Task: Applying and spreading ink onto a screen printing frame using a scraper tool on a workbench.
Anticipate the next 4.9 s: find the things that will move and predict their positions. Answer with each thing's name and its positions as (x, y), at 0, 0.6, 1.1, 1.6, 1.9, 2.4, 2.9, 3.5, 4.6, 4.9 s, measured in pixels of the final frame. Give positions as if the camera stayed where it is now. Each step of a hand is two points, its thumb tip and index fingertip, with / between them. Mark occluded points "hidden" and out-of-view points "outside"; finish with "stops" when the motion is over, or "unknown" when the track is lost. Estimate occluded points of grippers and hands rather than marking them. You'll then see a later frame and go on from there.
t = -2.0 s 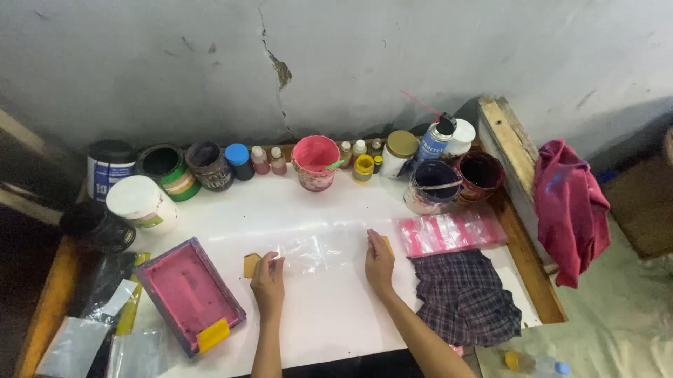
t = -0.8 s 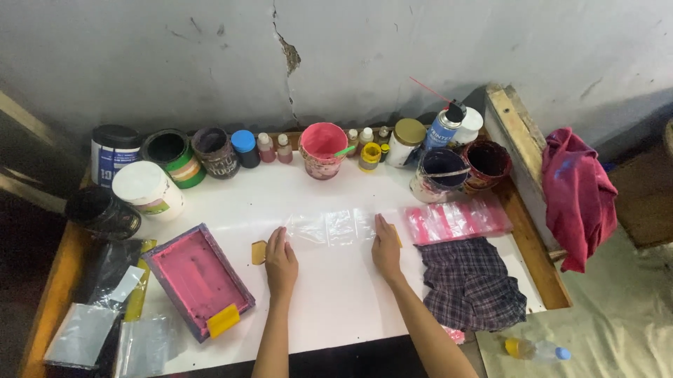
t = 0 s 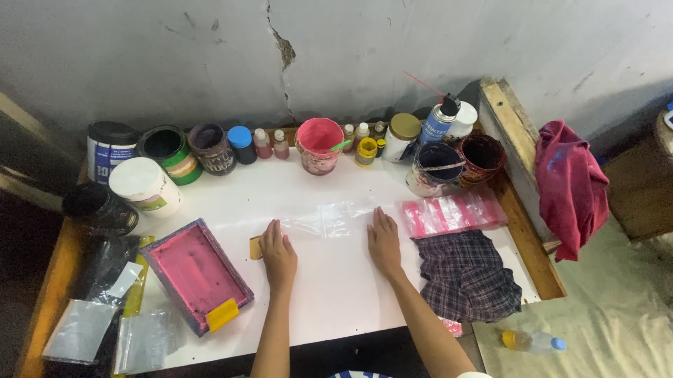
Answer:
left hand: (283, 237)/(279, 221) (289, 237)/(277, 223) (287, 237)/(272, 223) (289, 239)/(285, 227) (291, 239)/(284, 226) (292, 239)/(287, 227) (293, 237)/(283, 227) (293, 238)/(282, 228) (292, 239)/(268, 229) (293, 239)/(282, 222)

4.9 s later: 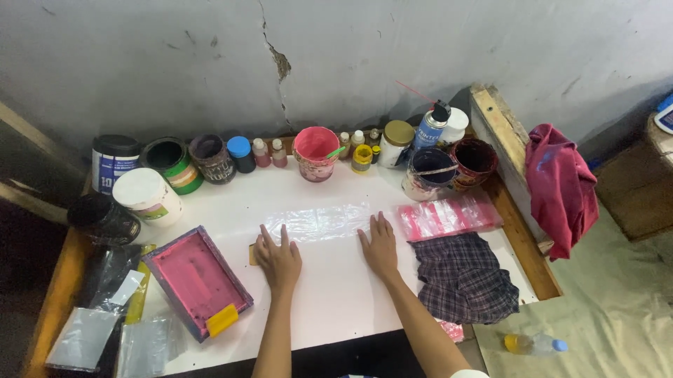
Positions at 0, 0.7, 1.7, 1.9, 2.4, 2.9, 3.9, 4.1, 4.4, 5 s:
clear plastic bag: (319, 224) (320, 221) (319, 222) (318, 223) (304, 229) stops
pink-inked screen printing frame: (198, 282) (198, 282) (198, 282) (198, 282) (198, 282) (198, 282) (225, 268) (284, 243) (337, 223) (349, 221)
yellow scraper: (222, 319) (222, 319) (222, 319) (222, 319) (222, 319) (222, 319) (249, 309) (298, 285) (343, 258) (356, 254)
left hand: (292, 244)/(281, 228) (282, 230)/(267, 220) (289, 234)/(284, 227) (289, 234)/(284, 227) (303, 250)/(304, 238) (215, 322)/(181, 317) (233, 314)/(203, 305) (282, 281)/(261, 262) (333, 249)/(315, 232) (345, 250)/(327, 229)
right hand: (359, 230)/(372, 218) (360, 230)/(373, 218) (361, 230)/(370, 219) (361, 229)/(372, 218) (371, 231)/(373, 218) (275, 281)/(269, 271) (274, 292)/(271, 269) (323, 273)/(324, 253) (362, 250)/(364, 239) (373, 246)/(374, 237)

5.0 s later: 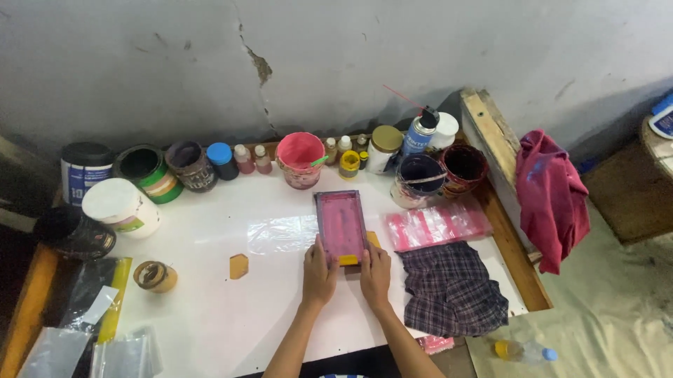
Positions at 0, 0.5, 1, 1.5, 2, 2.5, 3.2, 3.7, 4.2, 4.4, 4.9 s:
green-handled spatula: (314, 164) (314, 164) (314, 164) (318, 158) (319, 157) (367, 211) (352, 251) (376, 226) (372, 242) (375, 250) (376, 211)
left hand: (337, 255)/(319, 233) (344, 254)/(321, 231) (340, 253)/(320, 233) (329, 254)/(316, 234) (330, 255)/(318, 236) (325, 252)/(316, 235) stops
right hand: (366, 250)/(367, 241) (366, 246)/(370, 235) (373, 242)/(380, 231) (314, 151)/(317, 156) (337, 155)/(335, 154) (389, 219)/(381, 217) (364, 279)/(357, 276) (400, 231)/(395, 226) (397, 252)/(392, 248) (402, 258)/(396, 253) (399, 219)/(392, 214)

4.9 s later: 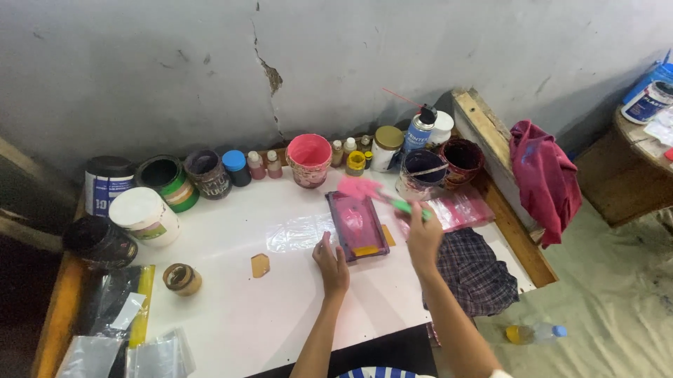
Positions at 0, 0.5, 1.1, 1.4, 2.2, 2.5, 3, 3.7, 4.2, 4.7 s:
yellow scraper: (366, 250) (366, 250) (364, 250) (360, 249) (350, 217) (354, 233) (365, 217) (359, 213) (347, 205) (344, 218)
green-handled spatula: (390, 201) (330, 162) stops
left hand: (337, 248)/(328, 233) (347, 247)/(333, 230) (371, 265)/(336, 223) (370, 260)/(342, 224) stops
right hand: (414, 205)/(406, 202) (328, 156)/(331, 157) (365, 261)/(358, 246) (359, 255)/(353, 249) (353, 222)/(350, 218) (359, 237)/(354, 233) (357, 220)/(369, 223) (356, 216)/(365, 222) (352, 205)/(349, 207) (349, 216)/(344, 216)

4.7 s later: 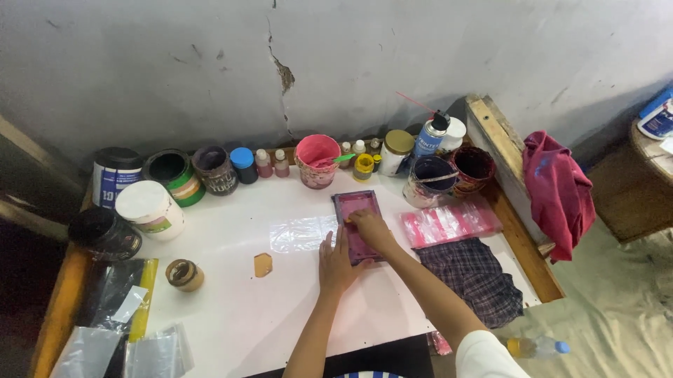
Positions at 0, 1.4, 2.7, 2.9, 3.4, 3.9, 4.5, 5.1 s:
yellow scraper: (349, 222) (362, 218) (358, 223) (360, 213) (365, 209) (354, 202) (357, 228) (359, 240)
right hand: (355, 220)/(349, 219) (364, 222)/(361, 220) (352, 222)/(360, 232) (358, 211)/(366, 218) (362, 209)/(369, 213) (356, 202)/(357, 203) (363, 229)/(357, 227) (366, 241)/(358, 238)

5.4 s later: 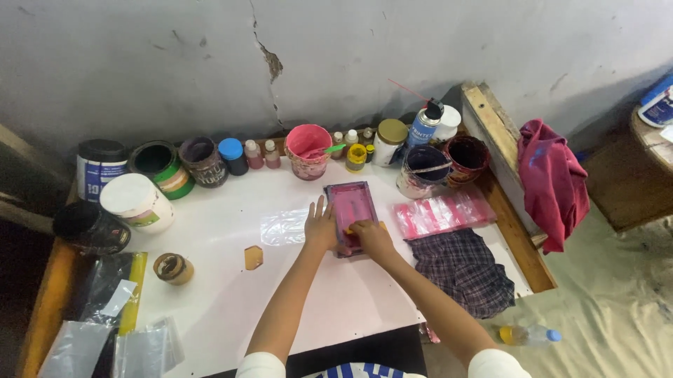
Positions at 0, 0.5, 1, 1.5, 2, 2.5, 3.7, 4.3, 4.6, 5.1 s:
yellow scraper: (350, 231) (347, 199) (341, 210) (350, 239) (345, 197) (353, 230) (353, 201) (347, 201) (344, 188) (343, 209)
left hand: (339, 246)/(336, 207) (339, 240)/(339, 206) (339, 242)/(333, 205) (339, 250)/(333, 207) (337, 242)/(332, 204) (335, 241)/(332, 206) (329, 232)/(333, 203) (329, 231)/(333, 202) (329, 227)/(333, 202) (332, 236)/(332, 205)
right hand: (357, 231)/(350, 230) (351, 201)/(347, 201) (346, 209)/(340, 209) (352, 243)/(346, 241) (348, 197)/(343, 197) (361, 234)/(353, 232) (355, 200)/(358, 203) (350, 203)/(352, 206) (346, 191)/(347, 192) (349, 212)/(343, 210)

